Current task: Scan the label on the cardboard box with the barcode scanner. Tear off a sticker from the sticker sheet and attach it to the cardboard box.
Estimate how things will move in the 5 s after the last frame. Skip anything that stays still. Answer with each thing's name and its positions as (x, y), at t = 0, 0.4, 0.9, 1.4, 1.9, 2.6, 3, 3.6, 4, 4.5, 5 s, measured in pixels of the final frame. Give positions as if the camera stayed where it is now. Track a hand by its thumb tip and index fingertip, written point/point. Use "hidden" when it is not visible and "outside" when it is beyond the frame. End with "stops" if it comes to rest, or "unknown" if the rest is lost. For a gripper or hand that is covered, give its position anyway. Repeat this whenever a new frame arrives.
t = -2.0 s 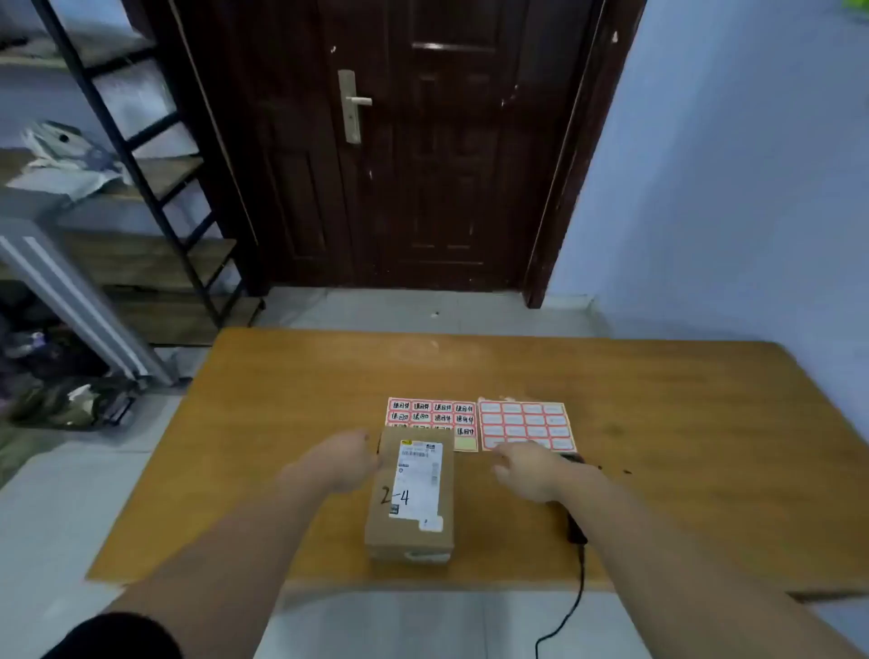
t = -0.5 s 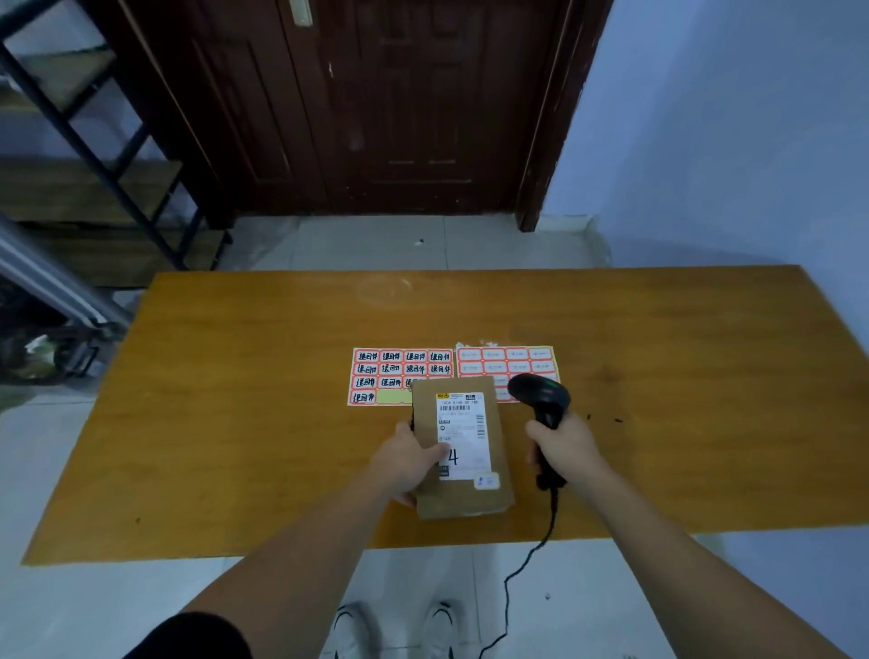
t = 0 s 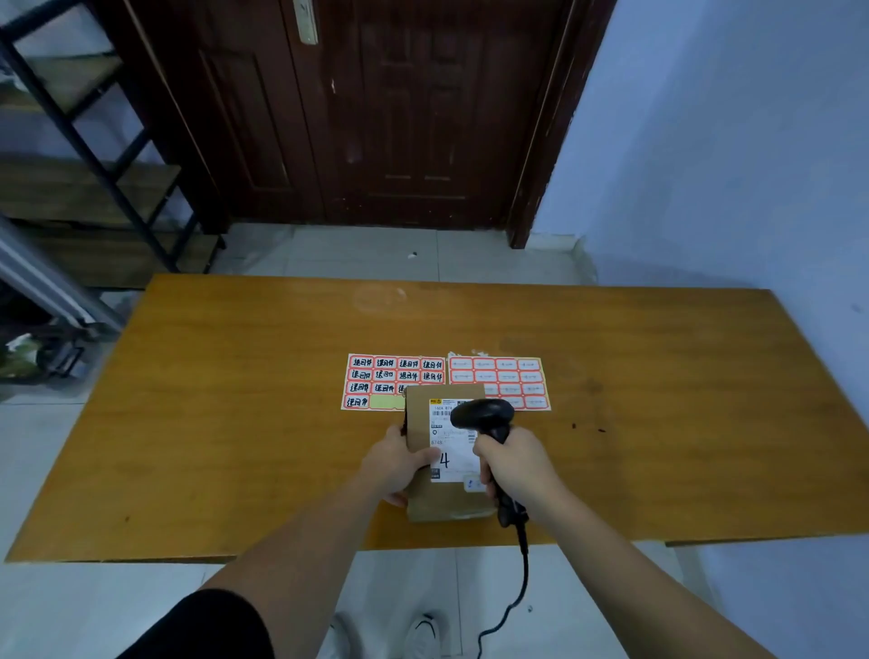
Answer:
cardboard box: (449, 454) (449, 454) (449, 453) (450, 453) (451, 451) (450, 453) (450, 452) (378, 465) stops
black barcode scanner: (497, 451) (492, 448) (493, 445) (535, 435) (564, 465) (563, 470) (565, 462) stops
left hand: (438, 449)/(409, 435) (438, 447)/(410, 437) (438, 448)/(409, 439) (438, 448)/(408, 435) (436, 447)/(406, 433) (436, 446)/(405, 432) (436, 443)/(408, 427) (357, 459)/(343, 445) (301, 378)/(316, 414) (325, 372)/(338, 388) (357, 377)/(358, 382)
right hand: (481, 447)/(481, 466) (475, 442)/(474, 455) (476, 437)/(472, 452) (518, 433)/(520, 433) (548, 455)/(552, 472) (546, 455)/(571, 470) (480, 441)/(500, 427) (387, 473)/(406, 459) (436, 405)/(438, 411) (439, 443)/(417, 407) (442, 429)/(420, 401)

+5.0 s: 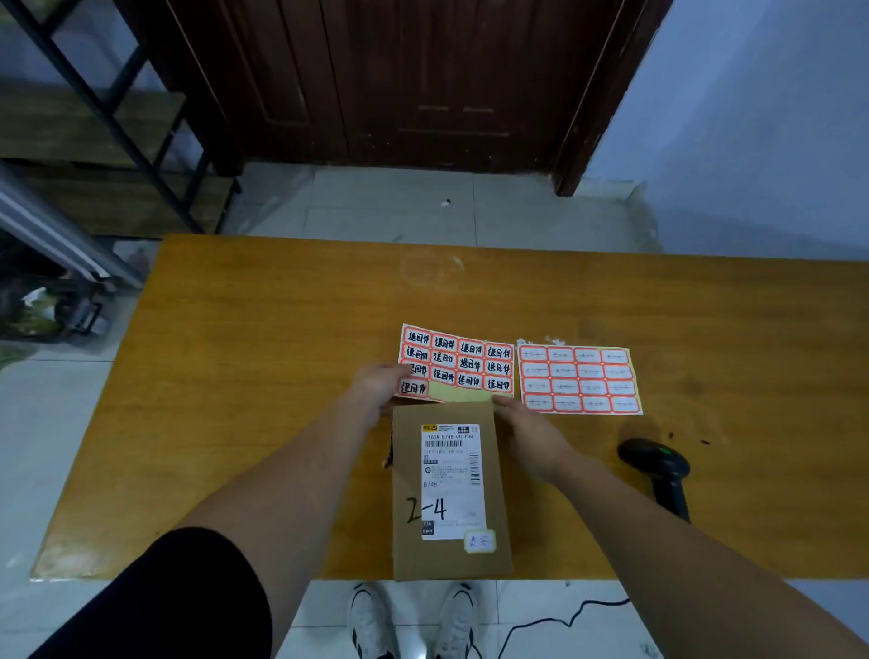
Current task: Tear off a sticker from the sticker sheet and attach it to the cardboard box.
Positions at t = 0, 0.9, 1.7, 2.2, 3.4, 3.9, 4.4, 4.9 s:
sticker sheet with bold black characters: (456, 365) (415, 322) (446, 317) (441, 343) (442, 356) stops
small red-bordered sticker: (414, 389) (413, 358) (482, 388) (490, 416) (450, 415) stops
left hand: (413, 372)/(413, 376) (400, 332)/(402, 337) (408, 326)/(411, 318) (394, 355)/(391, 345) (447, 405)/(436, 422) (443, 404)/(423, 408) (436, 397)/(427, 403) (427, 402)/(428, 401)
right hand: (515, 437)/(487, 401) (420, 358)/(428, 351) (491, 393)/(494, 388) (502, 408)/(502, 410) (462, 408)/(466, 415) (457, 405)/(472, 400) (458, 400)/(467, 396) (472, 404)/(467, 399)

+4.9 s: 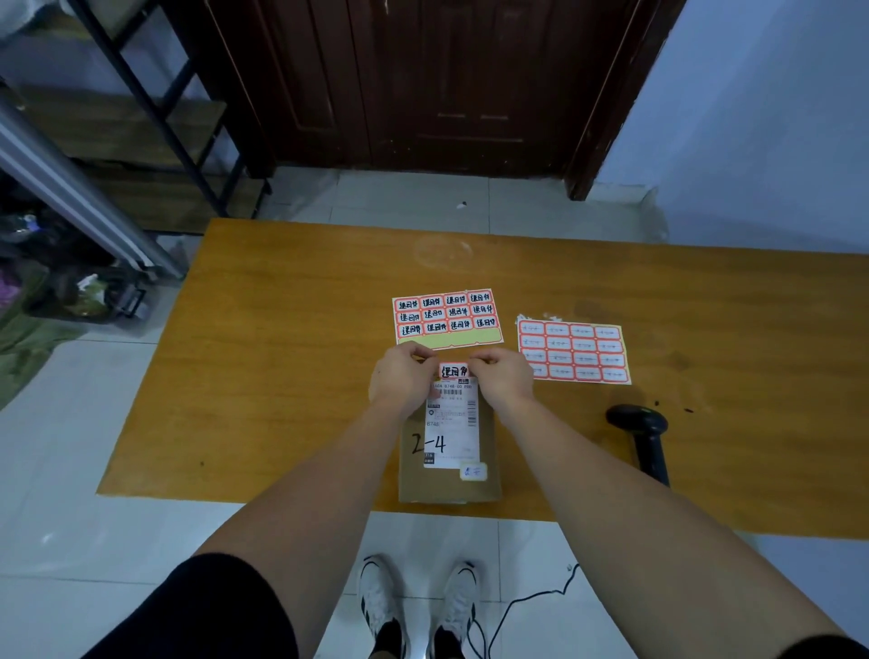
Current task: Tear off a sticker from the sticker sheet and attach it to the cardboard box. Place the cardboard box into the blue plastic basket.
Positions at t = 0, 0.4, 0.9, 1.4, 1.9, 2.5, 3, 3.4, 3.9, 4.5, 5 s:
cardboard box: (449, 432) (448, 433) (421, 401) outside outside outside hidden outside outside outside outside
small red-bordered sticker: (455, 371) (453, 370) (419, 326) outside outside hidden hidden hidden outside outside outside
left hand: (433, 356)/(434, 356) (406, 415)/(394, 417) (398, 399)/(381, 406) outside outside unknown
right hand: (472, 359)/(468, 357) (479, 430)/(503, 425) (438, 407)/(445, 378) outside outside outside outside outside outside outside outside

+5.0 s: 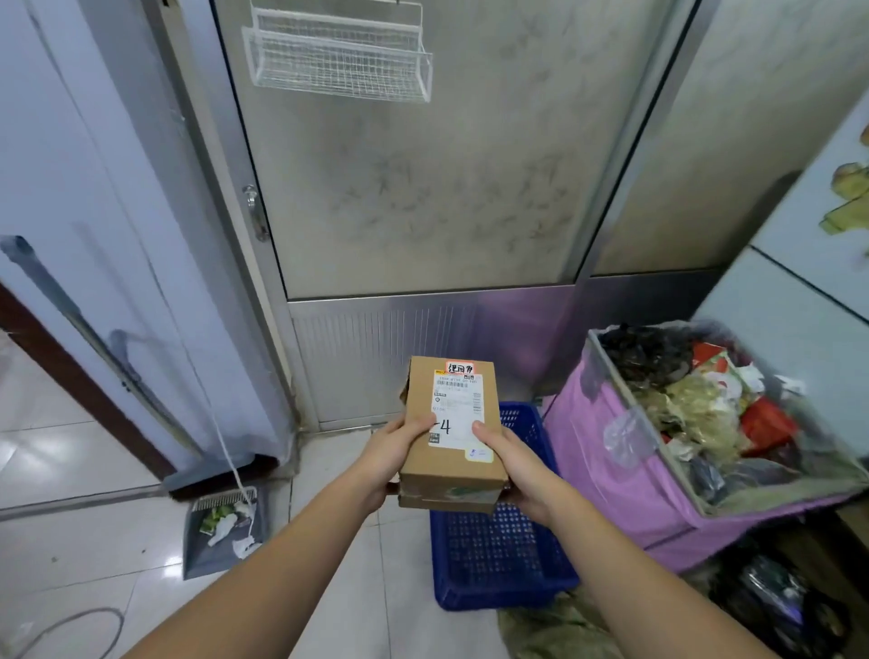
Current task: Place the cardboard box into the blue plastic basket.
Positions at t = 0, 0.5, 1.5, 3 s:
cardboard box: (452, 432) (443, 373) (483, 421) (455, 467)
small red-bordered sticker: (460, 368) (457, 331) (491, 394) (457, 453)
left hand: (436, 416)/(433, 418) (431, 353)/(422, 365) (476, 411)/(463, 423) (457, 476)/(439, 478)
right hand: (472, 427)/(471, 429) (452, 367)/(463, 380) (492, 420)/(495, 431) (466, 486)/(466, 479)

